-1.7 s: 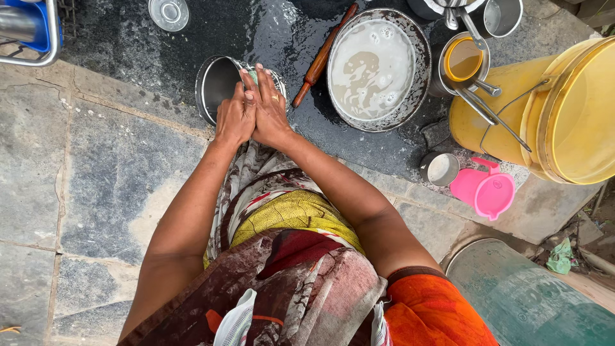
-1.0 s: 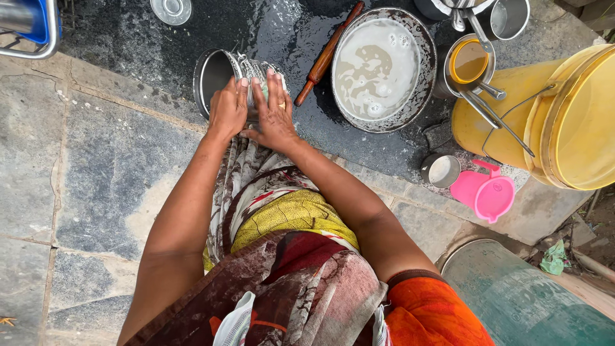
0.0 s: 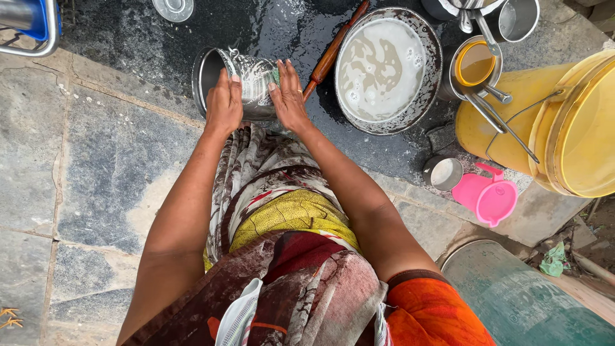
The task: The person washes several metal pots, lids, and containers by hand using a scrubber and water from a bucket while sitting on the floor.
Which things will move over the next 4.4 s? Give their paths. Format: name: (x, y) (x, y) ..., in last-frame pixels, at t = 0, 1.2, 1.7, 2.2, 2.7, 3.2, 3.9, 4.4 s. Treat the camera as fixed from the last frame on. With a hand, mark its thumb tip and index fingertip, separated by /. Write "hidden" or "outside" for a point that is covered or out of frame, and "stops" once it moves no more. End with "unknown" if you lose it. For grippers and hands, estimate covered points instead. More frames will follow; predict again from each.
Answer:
steel pail with wire handle: (235, 84) (238, 78) (232, 78) (231, 73) (230, 62) (228, 71) (229, 72) (230, 65)
green scrubbing pad: (275, 76) (253, 48) (263, 66) (267, 61) (272, 57) (246, 67) (247, 66) (251, 84)
left hand: (236, 76)/(225, 65) (249, 98)/(240, 103) (237, 83)/(239, 84) (240, 71)/(231, 71) (243, 95)/(227, 85) (238, 85)/(233, 87) (237, 69)/(236, 82) (228, 69)/(226, 78)
right hand: (270, 84)/(279, 60) (254, 52)/(249, 33) (262, 77)/(267, 50) (250, 114)/(276, 65) (257, 100)/(269, 51) (252, 82)/(242, 66) (248, 89)/(245, 70) (254, 106)/(246, 90)

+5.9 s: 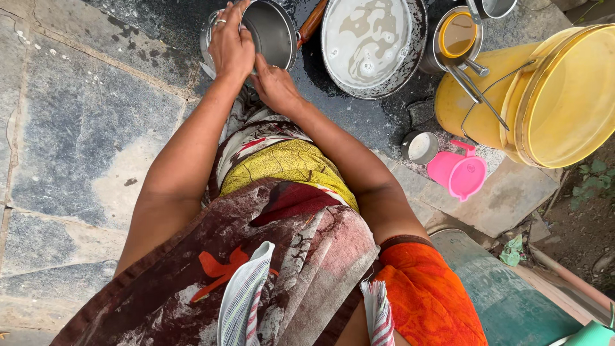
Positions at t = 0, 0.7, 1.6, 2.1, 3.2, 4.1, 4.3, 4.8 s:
steel pail with wire handle: (253, 37) (246, 48) (243, 43) (239, 44) (258, 38) (254, 38) (248, 38) (242, 50)
green scrubbing pad: hidden (252, 90) (248, 87) (247, 88) (252, 70) hidden hidden (251, 87)
left hand: (243, 29)/outside (238, 33)/(257, 12) (234, 35)/(260, 17) (233, 24)/(237, 12) (238, 38)/(249, 4) (238, 31)/outside (236, 25)/(256, 4) (227, 36)/(249, 16)
right hand: (251, 76)/(256, 63) (264, 95)/(254, 80) (263, 89)/(251, 74) (257, 91)/(254, 82) (251, 74)/(259, 67) (246, 72)/(250, 60) (247, 85)/(251, 75) (252, 97)/(255, 83)

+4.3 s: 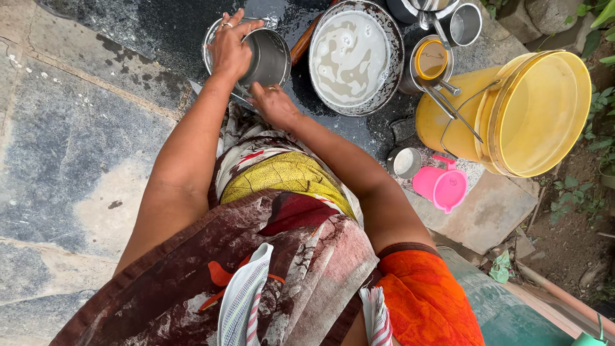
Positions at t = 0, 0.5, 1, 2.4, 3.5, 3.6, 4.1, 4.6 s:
steel pail with wire handle: (253, 56) (248, 65) (253, 60) (249, 67) stops
left hand: (242, 44)/(262, 26) (234, 52)/(256, 36) (242, 46)/(249, 28) (242, 61)/(270, 49) (246, 61)/(271, 51) (246, 62)/(271, 52) (246, 62)/(274, 54) (241, 62)/(265, 48)
right hand: (249, 99)/(253, 90) (255, 109)/(258, 96) (261, 104)/(259, 97) (267, 104)/(251, 77) (252, 100)/(248, 82) (244, 94)/(244, 79) (241, 103)/(235, 89) (261, 115)/(242, 94)

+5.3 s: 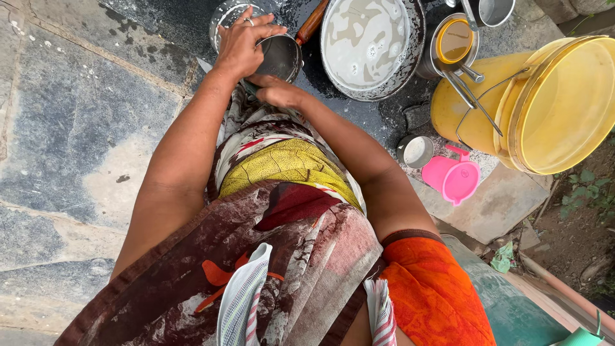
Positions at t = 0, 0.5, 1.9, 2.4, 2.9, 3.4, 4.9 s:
steel pail with wire handle: (262, 50) (265, 55) (261, 64) (270, 52) (268, 56) (274, 62) (266, 58)
left hand: (255, 43)/(283, 33) (255, 49)/(284, 38) (271, 46)/(282, 38) (258, 45)/(273, 17) (260, 48)/(289, 43) (262, 52)/(292, 43) (261, 48)/(277, 38)
right hand: (259, 100)/(247, 76) (239, 75)/(242, 63) (291, 115)/(271, 75) (264, 91)/(261, 78) (259, 98)/(246, 79) (245, 83)/(245, 72) (256, 80)/(255, 70)

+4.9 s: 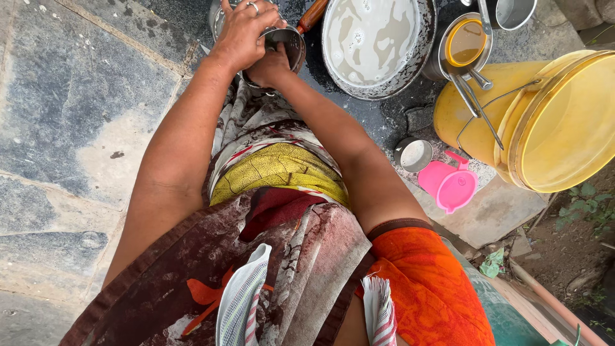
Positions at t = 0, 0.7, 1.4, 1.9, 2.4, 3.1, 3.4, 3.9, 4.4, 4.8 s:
green scrubbing pad: hidden hidden hidden hidden hidden hidden (251, 30) (235, 41) hidden hidden
left hand: (259, 35)/(278, 27) (253, 33)/(262, 14) (248, 27)/(275, 13) (250, 25)/(275, 6) (248, 26)/(275, 7) (248, 30)/(278, 12) (240, 30)/(270, 1) (241, 32)/(270, 1) (241, 30)/outside (244, 28)/(273, 1)
right hand: (252, 64)/(251, 52) (257, 91)/(250, 64) (241, 71)/(241, 72) (248, 60)/(246, 57) (258, 65)/(254, 55) (242, 63)/(240, 49) (249, 55)/(243, 45) (240, 60)/(234, 46) (226, 69)/(224, 58) (232, 21)/(228, 10)

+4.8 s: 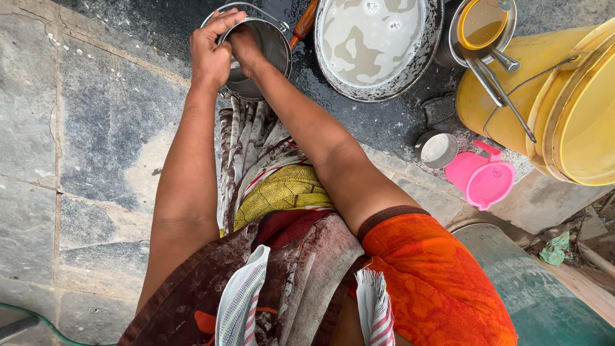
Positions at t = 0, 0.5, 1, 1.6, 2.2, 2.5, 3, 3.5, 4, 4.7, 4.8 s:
steel pail with wire handle: (253, 57) (258, 55) (256, 59) (256, 59) (257, 57) (257, 57) (246, 54) (226, 14) (237, 25) (231, 27) (221, 25)
green scrubbing pad: hidden hidden hidden hidden hidden (267, 58) (277, 93) (339, 113) (394, 129) stops
left hand: (223, 48)/(244, 13) (235, 49)/(260, 18) (231, 53)/(258, 22) (232, 49)/(258, 20) (232, 48)/(253, 16) (231, 49)/(251, 15) (218, 37)/(229, 12) (201, 34)/outside (239, 25)/(239, 10) (256, 70)/(260, 42) (266, 51)/(263, 24)
right hand: (226, 36)/(220, 27) (248, 64)/(238, 41) (222, 45)/(223, 36) (252, 68)/(242, 47) (242, 76)/(246, 67) (259, 88)/(262, 81) (298, 107)/(280, 99) (387, 112)/(393, 98) (342, 32)/(329, 32) (341, 38)/(330, 34) (313, 35)/(298, 24)

